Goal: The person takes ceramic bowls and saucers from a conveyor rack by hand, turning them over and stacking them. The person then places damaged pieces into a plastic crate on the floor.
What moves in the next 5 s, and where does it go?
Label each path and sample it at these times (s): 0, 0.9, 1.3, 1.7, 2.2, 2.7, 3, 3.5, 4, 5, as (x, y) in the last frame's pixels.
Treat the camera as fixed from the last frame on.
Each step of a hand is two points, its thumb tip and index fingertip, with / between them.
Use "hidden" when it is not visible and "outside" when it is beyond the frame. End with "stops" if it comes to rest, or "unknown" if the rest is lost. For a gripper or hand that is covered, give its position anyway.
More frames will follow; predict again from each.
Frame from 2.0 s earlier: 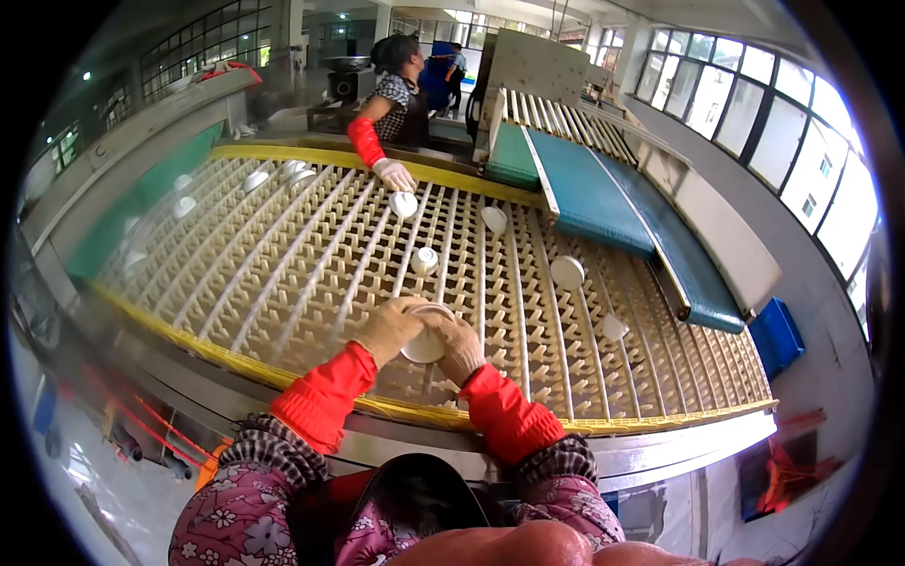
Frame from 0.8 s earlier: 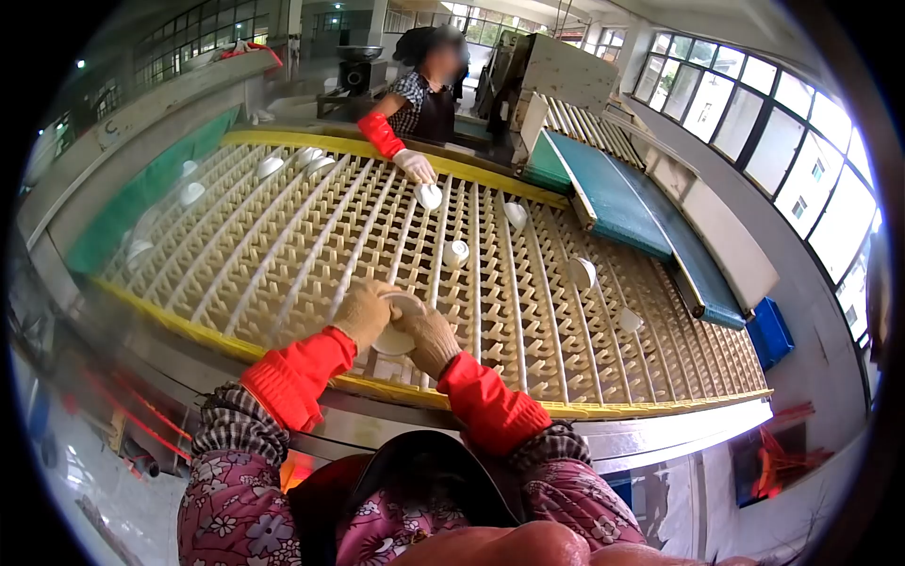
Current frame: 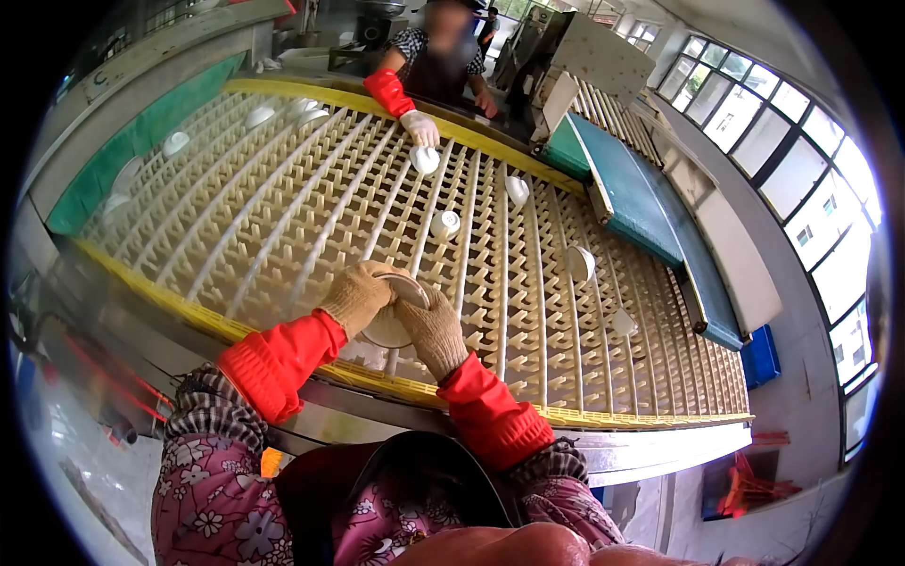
white ceramic bowl with brown rim: (393, 311) (418, 324) (425, 330) (430, 335) (428, 343) (425, 349) (417, 341) (435, 336) (423, 333) (418, 329)
small white ceramic cup: (624, 324) (624, 324) (624, 324) (624, 324) (624, 324) (613, 324) (606, 324) (515, 265) (437, 272) (437, 272)
white ceramic bowl: (580, 263) (580, 263) (580, 263) (580, 263) (580, 263) (580, 263) (580, 263) (580, 263) (547, 249) (477, 292)
left hand: (383, 291)/(404, 281) (419, 311)/(426, 295) (425, 313)/(432, 297) (426, 317)/(432, 301) (414, 319)/(430, 304) (419, 328)/(432, 313) (415, 319)/(423, 306) (432, 324)/(433, 311) (418, 314)/(417, 301) (415, 308)/(415, 294)
right hand: (393, 300)/(389, 289) (424, 321)/(414, 302) (427, 337)/(421, 314) (430, 322)/(425, 312) (440, 327)/(444, 312) (597, 306)/(619, 289) (596, 319)/(605, 329) (529, 265)/(528, 251) (536, 255)/(555, 248) (485, 319)/(468, 300)

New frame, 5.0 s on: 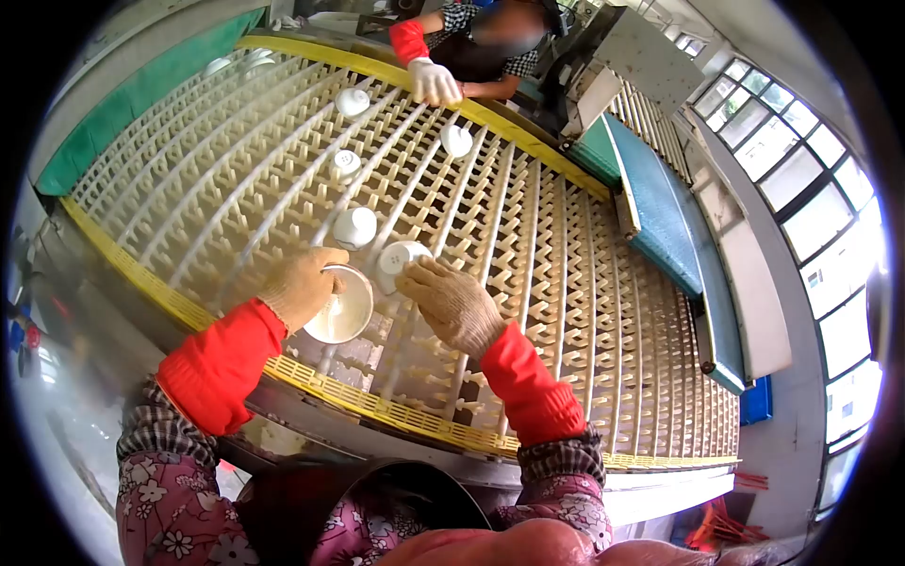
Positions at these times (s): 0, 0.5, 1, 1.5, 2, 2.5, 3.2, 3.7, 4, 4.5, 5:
white ceramic bowl with brown rim: (337, 304) (404, 372) (427, 380) (424, 385) (438, 372) (453, 376) (454, 375) (402, 334) (399, 301) (390, 272) hidden
left hand: (335, 278)/(340, 261) (409, 340)/(424, 327) (441, 366)/(444, 329) (438, 370)/(447, 343) (439, 355)/(457, 319) (470, 368)/(470, 341) (453, 357)/(468, 336) (394, 312)/(422, 300) (405, 296)/(412, 277) (397, 262)/(401, 243) (415, 238)/(432, 219)
right hand: (420, 301)/(399, 275) (400, 375)/(416, 329) (438, 370)/(426, 345) (432, 386)/(427, 352) (439, 377)/(436, 354) (450, 364)/(454, 345) (445, 366)/(443, 353) (474, 359)/(480, 330) (551, 486)/(575, 465) (431, 527)/(441, 518) (388, 561)/(387, 558)

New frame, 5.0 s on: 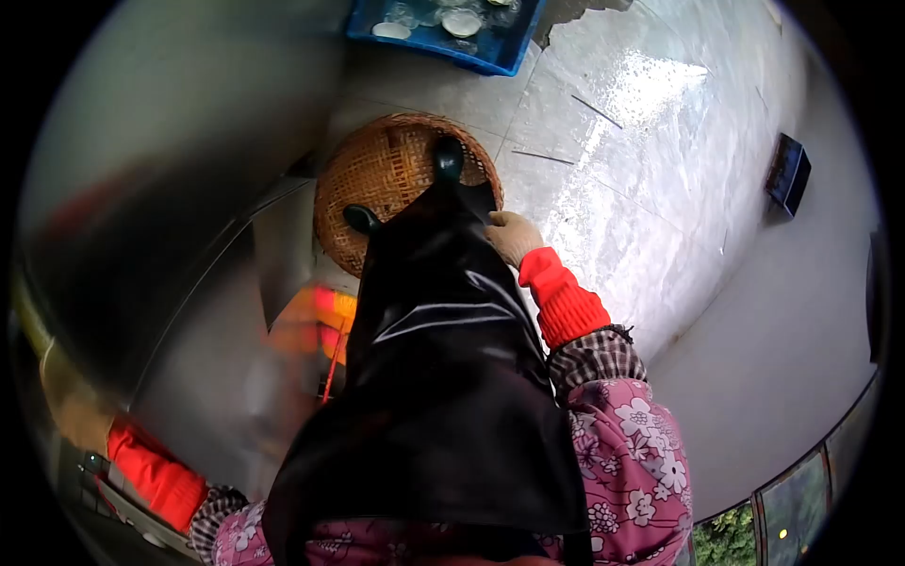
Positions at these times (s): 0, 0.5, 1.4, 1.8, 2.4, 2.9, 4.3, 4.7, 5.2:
white ceramic bowl with brown rim: hidden hidden hidden hidden hidden hidden (63, 148) (47, 238) (33, 260)
broken white ceramic pieces: (392, 30) (392, 30) (378, 77) (389, 76) (388, 69) (442, 1) hidden hidden hidden
right hand: (487, 229)/(492, 216) (487, 195)/(495, 196) (410, 98)/(407, 98) (411, 115)/(417, 115) (393, 99)/(401, 94) (488, 35)/(445, 37) unknown

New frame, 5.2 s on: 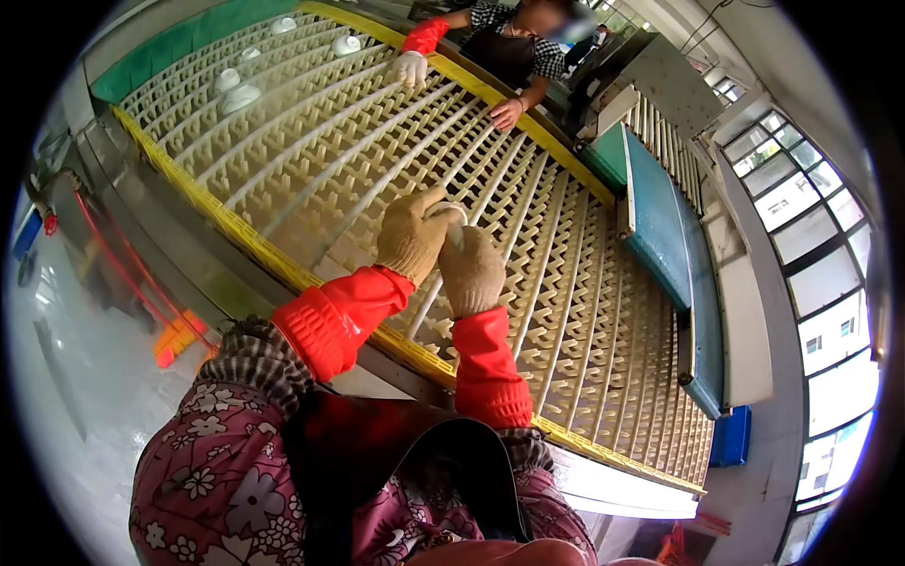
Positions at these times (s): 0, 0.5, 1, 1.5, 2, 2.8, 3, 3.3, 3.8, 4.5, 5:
white ceramic bowl with brown rim: (448, 226) (455, 248) (454, 256) (466, 264) (452, 261) (454, 261) (450, 261) (458, 269) (455, 286) (445, 283) (480, 303)
broken white ceramic pieces: (455, 238) (474, 284) (465, 310) (478, 311) (493, 313) (491, 307) (491, 272) (481, 298) (466, 337) (592, 540) hidden
left hand: (453, 211)/(441, 193) (464, 222)/(465, 221) (458, 229)/(460, 222) (476, 251)/(472, 234) (457, 231)/(464, 225) (458, 239)/(461, 210) (460, 233)/(462, 220) (469, 255)/(466, 240) (464, 267)/(466, 252) (439, 271)/(456, 249) (479, 286)/(491, 264)
right hand: (438, 235)/(455, 235) (464, 269)/(466, 262) (447, 297)/(451, 281) (441, 277)/(462, 276) (483, 309)/(482, 276) (496, 274)/(488, 283) (481, 268)/(487, 262) (445, 281)/(455, 274) (456, 316)/(448, 300) (600, 536)/(618, 539) (576, 425)/(599, 415)

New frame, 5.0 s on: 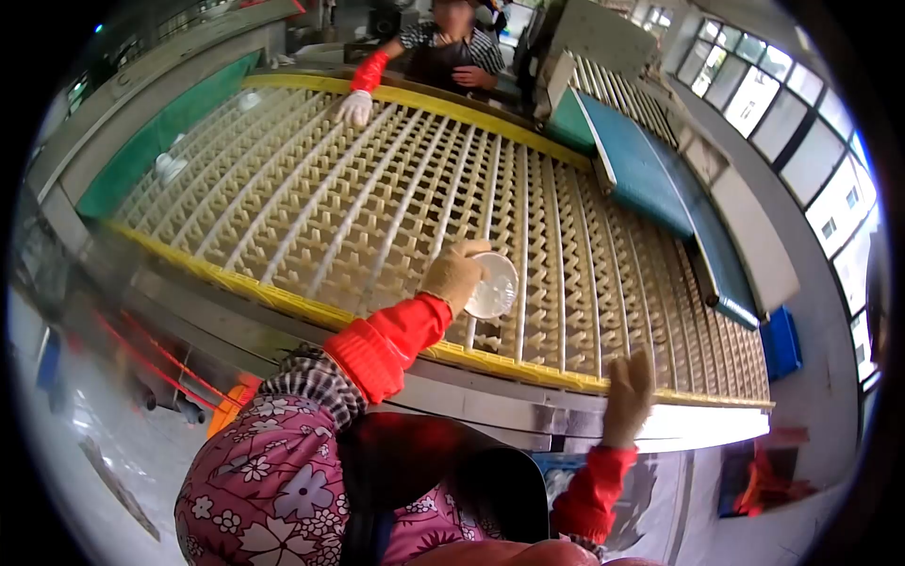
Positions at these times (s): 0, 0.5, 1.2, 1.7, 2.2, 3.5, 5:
white ceramic bowl with brown rim: (488, 284) (470, 241) (497, 259) (519, 259) (525, 271) (337, 221) (333, 235)
left hand: (481, 268)/(486, 247) (489, 241)/(480, 208) (486, 254)/(501, 236) (516, 264)/(512, 224) (521, 276)/(510, 276) (352, 256)/(340, 234) (486, 323)/(470, 315)
right hand: (615, 364)/(633, 349) (467, 251)/(471, 236) (499, 283)/(492, 276) (492, 287)/(479, 296) (511, 310)/(500, 307) (609, 290)/(615, 283) (725, 379)/(729, 371)

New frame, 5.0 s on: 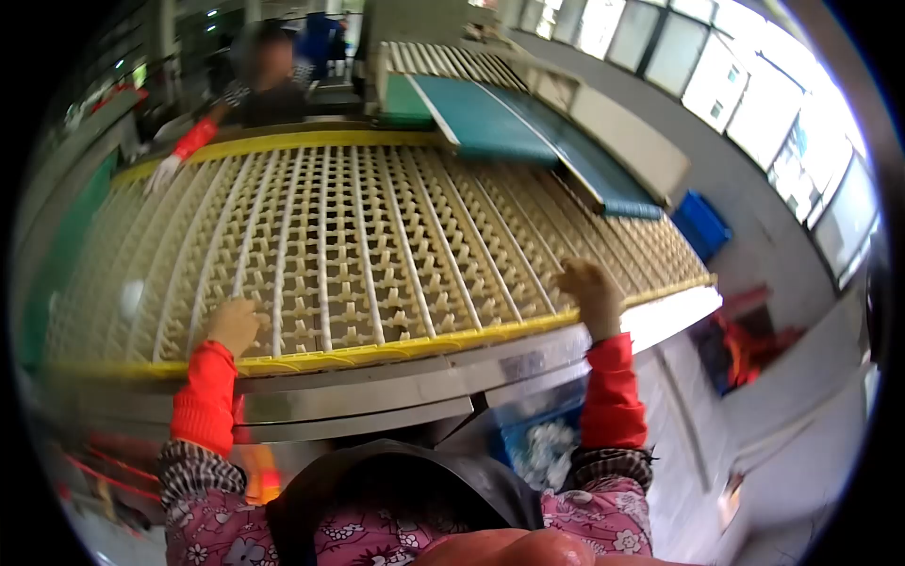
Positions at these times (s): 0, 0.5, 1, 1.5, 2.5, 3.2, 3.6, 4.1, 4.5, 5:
left hand: (264, 321)/(253, 319) (261, 308)/(248, 307) (303, 334)/(279, 307) (271, 309)/(253, 303) (299, 320)/(282, 303) (333, 327)/(308, 316) (286, 299)/(264, 295) (327, 305)/(300, 302) (327, 307)/(298, 305) (325, 311)/(298, 297)
right hand: (567, 271)/(573, 260) (350, 340)/(339, 292) (320, 335)/(302, 290) (306, 337)/(295, 307) (346, 301)/(336, 284) (342, 317)/(338, 298) (353, 287)/(355, 269) (343, 313)/(337, 291) (340, 317)/(331, 296) (381, 302)/(378, 282)

